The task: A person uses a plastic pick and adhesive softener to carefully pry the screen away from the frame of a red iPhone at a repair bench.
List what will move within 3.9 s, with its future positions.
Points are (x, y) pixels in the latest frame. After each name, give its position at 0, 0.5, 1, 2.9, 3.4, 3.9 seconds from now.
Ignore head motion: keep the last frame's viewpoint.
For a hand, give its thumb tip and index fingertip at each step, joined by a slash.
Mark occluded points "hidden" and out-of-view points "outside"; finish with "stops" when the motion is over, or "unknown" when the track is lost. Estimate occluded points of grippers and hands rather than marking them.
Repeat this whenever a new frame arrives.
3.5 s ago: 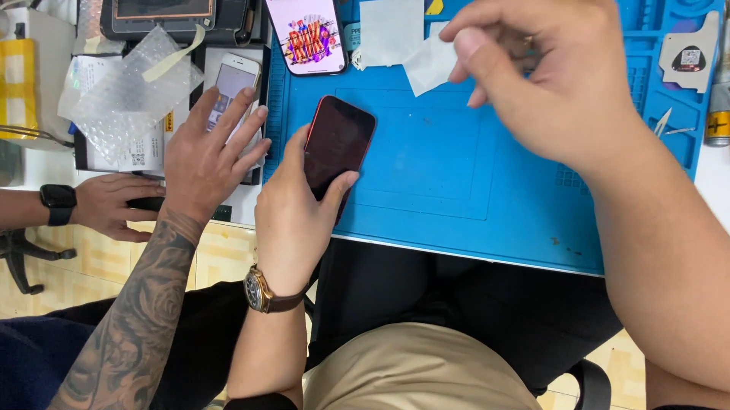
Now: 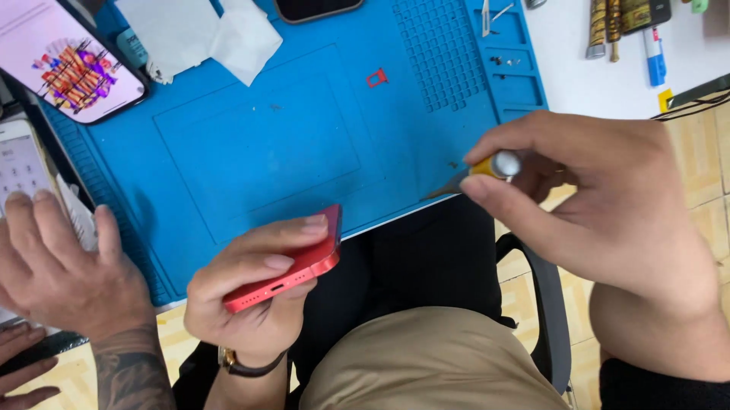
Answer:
red iPhone: (294, 268) (339, 247) (340, 248) (324, 212) (317, 220) (303, 235)
gold precision screwdriver: (479, 173) (526, 191) (548, 199) (378, 173) (414, 147) (443, 125)
left hand: (88, 211)/(68, 197) outside/(4, 268) outside outside outside outside

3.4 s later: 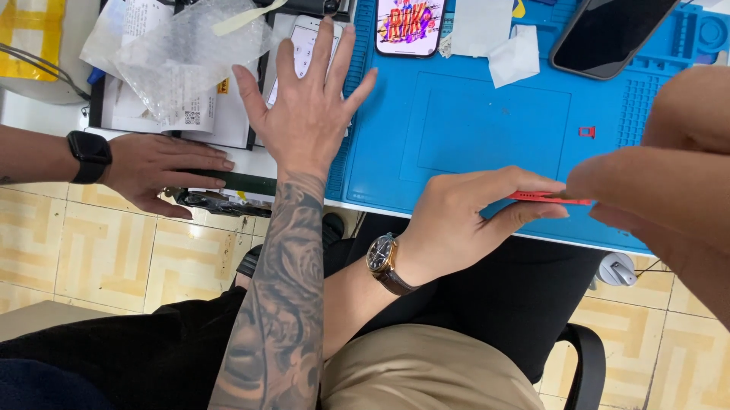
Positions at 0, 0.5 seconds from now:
gold precision screwdriver: (610, 193) (629, 193)

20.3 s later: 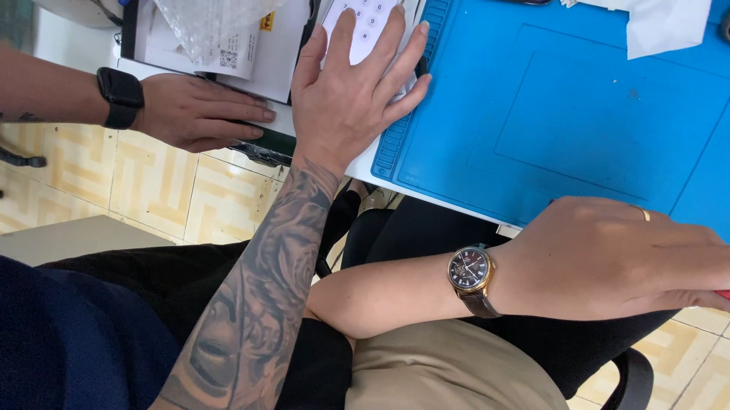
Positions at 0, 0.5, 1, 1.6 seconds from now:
red iPhone: (724, 295) (726, 296) outside outside
left hand: (722, 280)/outside (714, 292)/(719, 273) outside outside

